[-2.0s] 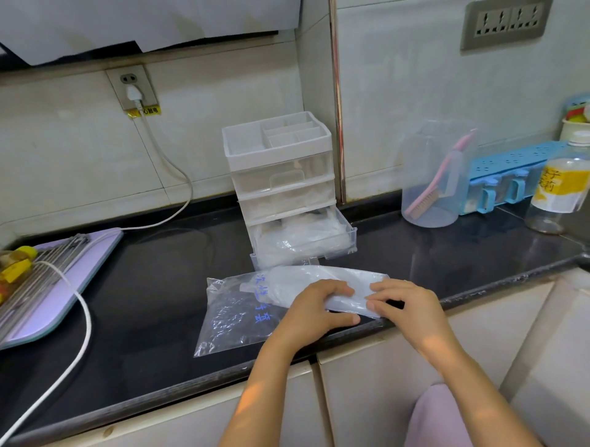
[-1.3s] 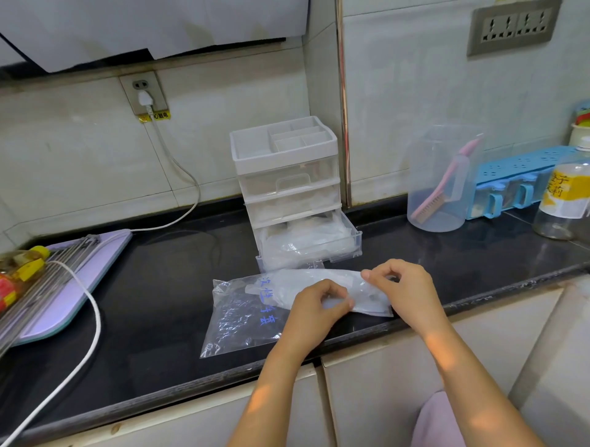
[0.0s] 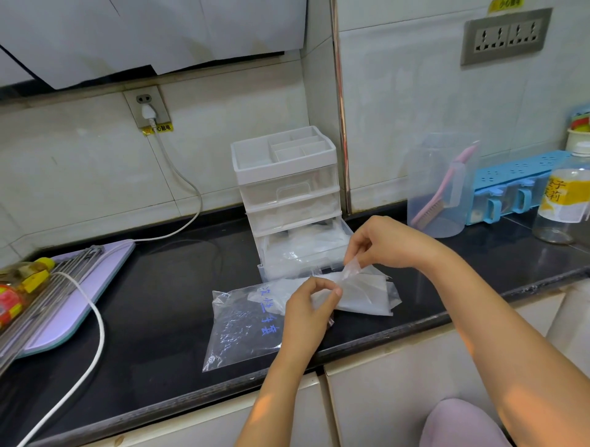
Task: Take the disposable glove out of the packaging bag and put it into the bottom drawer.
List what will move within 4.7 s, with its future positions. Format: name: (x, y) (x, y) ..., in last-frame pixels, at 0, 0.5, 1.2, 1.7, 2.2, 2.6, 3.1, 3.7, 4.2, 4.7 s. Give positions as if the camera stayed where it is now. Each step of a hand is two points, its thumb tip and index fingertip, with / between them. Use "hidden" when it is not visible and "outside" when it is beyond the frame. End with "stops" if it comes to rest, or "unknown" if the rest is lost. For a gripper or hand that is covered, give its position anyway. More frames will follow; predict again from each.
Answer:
translucent disposable glove: (354, 282) (352, 288) (357, 293) (353, 219) (360, 227) (337, 217) (297, 191) (301, 219) (300, 233) (304, 230)
left hand: (338, 287)/(338, 290) (332, 285)/(337, 295) (351, 287)/(346, 287) (339, 292)/(321, 264) (344, 208)/(315, 192) (321, 223)/(318, 223) (268, 189)/(270, 189) (290, 251)/(288, 252) (298, 254)/(292, 257) (311, 245)/(308, 241)
right hand: (346, 270)/(342, 267) (351, 299)/(347, 282) (347, 270)/(349, 278) (358, 151)/(355, 163) (311, 185)/(318, 188) (311, 188)/(321, 190) (312, 169)/(317, 167) (337, 227)/(333, 228) (317, 235)/(298, 240) (320, 254)/(303, 248)

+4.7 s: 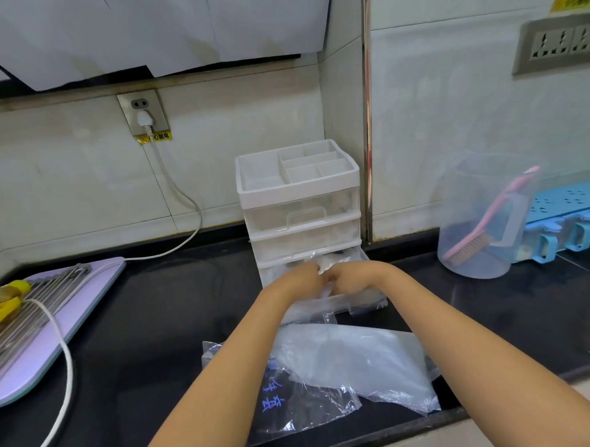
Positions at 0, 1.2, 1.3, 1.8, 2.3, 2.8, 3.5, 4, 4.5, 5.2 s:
stack of translucent disposable gloves: (354, 361) (354, 361) (354, 361) (344, 355) (343, 353) (345, 356) (361, 338) (371, 345) (353, 346) (353, 346)
translucent disposable glove: (323, 277) (339, 311) (339, 311) (339, 311) (339, 311) (339, 311) (339, 311) hidden hidden hidden
translucent disposable glove: hidden hidden hidden hidden hidden (382, 369) (376, 322) (397, 276) (387, 260) (316, 242)
left hand: (326, 282)/(321, 274) (320, 274)/(308, 270) (341, 293)/(335, 284) (391, 410)/(385, 375) (378, 376)/(378, 379) (364, 359)/(368, 365) (360, 365)/(349, 354) (336, 339)/(331, 311) (333, 271)/(341, 274) (297, 276)/(294, 277)
right hand: (337, 293)/(315, 283) (361, 304)/(353, 300) (377, 333)/(365, 325) (411, 422)/(396, 389) (402, 408)/(402, 386) (396, 394)/(395, 374) (395, 268)/(387, 275) (380, 188)/(385, 185) (349, 191)/(364, 190) (369, 254)/(369, 248)

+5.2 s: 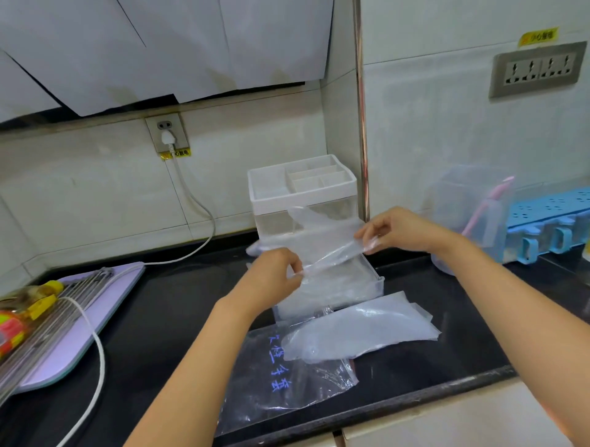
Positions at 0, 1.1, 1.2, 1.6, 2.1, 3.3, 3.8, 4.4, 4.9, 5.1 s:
stack of translucent disposable gloves: (360, 330) (360, 330) (360, 330) (360, 330) (360, 330) (358, 330) (359, 335) stops
translucent disposable glove: (318, 241) (326, 275) (322, 272) (323, 278) (318, 277) (331, 291) stops
translucent disposable glove: hidden hidden hidden hidden hidden hidden hidden (386, 327) (384, 320) (380, 316)
left hand: (302, 271)/(299, 273) (318, 261)/(328, 263) (331, 279)/(334, 282) (331, 301)/(334, 274) (326, 298)/(293, 272) (374, 342)/(372, 348) (395, 337)/(390, 339) (388, 327)/(384, 329) (380, 310)/(383, 315) (365, 289)/(369, 297)
right hand: (364, 253)/(364, 247) (337, 280)/(341, 280) (340, 279)/(341, 275) (339, 291)/(338, 286) (337, 289)/(333, 266) (414, 339)/(407, 341) (405, 330)/(404, 328) (391, 317)/(390, 316) (383, 318)/(383, 302) (394, 338)/(393, 313)

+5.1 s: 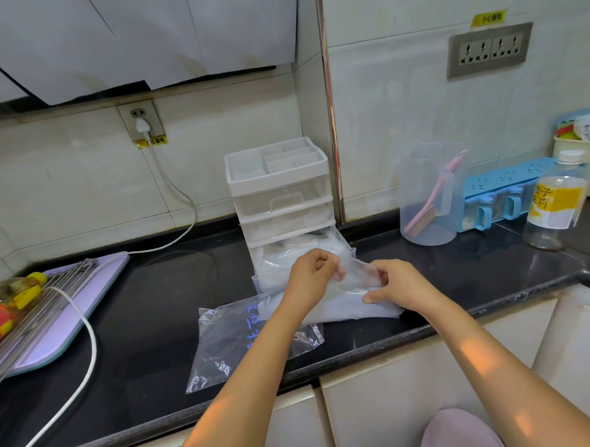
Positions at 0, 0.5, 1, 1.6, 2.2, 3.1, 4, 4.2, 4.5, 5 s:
translucent disposable glove: (348, 279) (342, 255) (294, 210) (300, 236) (297, 250) (304, 251) (297, 257) stops
left hand: (335, 257)/(338, 264) (339, 232)/(329, 226) (261, 193)/(266, 207) (285, 256)/(288, 256) (293, 242)/(300, 245) (303, 266)/(295, 257) (363, 315)/(360, 301) (360, 301)/(359, 300) (355, 301)/(357, 301) (342, 289)/(342, 293)
right hand: (363, 299)/(362, 279) (340, 222)/(339, 222) (310, 172)/(310, 168) (337, 235)/(331, 238) (308, 265)/(298, 254) (314, 239)/(304, 239) (370, 325)/(366, 290) (379, 310)/(373, 303) (384, 300)/(381, 299) (387, 295)/(385, 299)

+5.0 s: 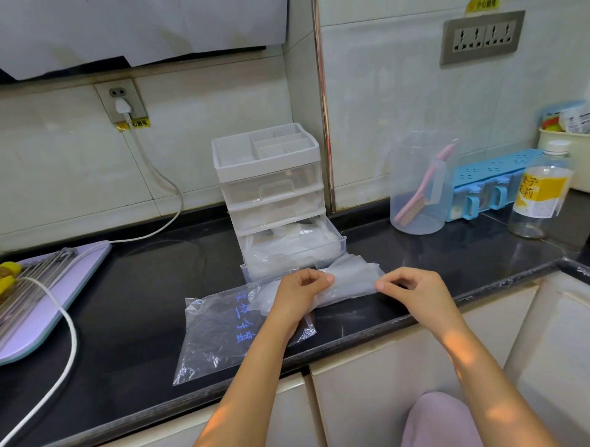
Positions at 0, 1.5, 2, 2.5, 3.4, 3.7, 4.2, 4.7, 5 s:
translucent disposable glove: (348, 277) (336, 223) (320, 200) (288, 202) (297, 229) (291, 236) (286, 242) (296, 240) (293, 242)
left hand: (333, 278)/(333, 282) (315, 281)/(309, 260) (294, 192)/(267, 177) (257, 191)/(258, 199) (282, 251)/(279, 257) (289, 244)/(286, 257) (276, 258)/(271, 257) (288, 266)/(273, 258) (287, 238)/(273, 228)
right hand: (378, 282)/(376, 286) (336, 173)/(331, 170) (302, 165)/(306, 161) (294, 161)/(297, 159) (298, 202)/(310, 223) (297, 245)/(292, 247) (305, 246)/(293, 244) (304, 232)/(299, 236) (313, 224)/(305, 226)

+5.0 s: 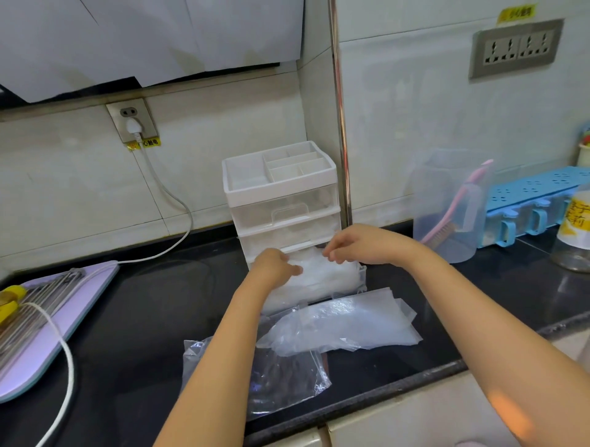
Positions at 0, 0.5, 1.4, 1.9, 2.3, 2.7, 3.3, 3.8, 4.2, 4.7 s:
translucent disposable glove: hidden hidden (376, 316) (370, 309) (321, 262) (307, 227) (297, 244) (302, 237) (316, 265) (306, 273)
left hand: (301, 267)/(285, 254) (376, 351)/(368, 320) (378, 328)/(370, 328) (362, 307)/(362, 315) (296, 218)/(305, 226) (324, 184)/(338, 184) (266, 230)/(259, 237) (294, 257)/(291, 260) (288, 282)/(283, 283) (296, 271)/(304, 269)
right hand: (330, 255)/(321, 256) (391, 356)/(375, 310) (393, 313)/(388, 312) (378, 319)/(384, 297) (373, 329)/(378, 291) (383, 181)/(364, 184) (325, 225)/(324, 222) (348, 235)/(343, 236) (336, 229)/(319, 232) (317, 279)/(309, 283)

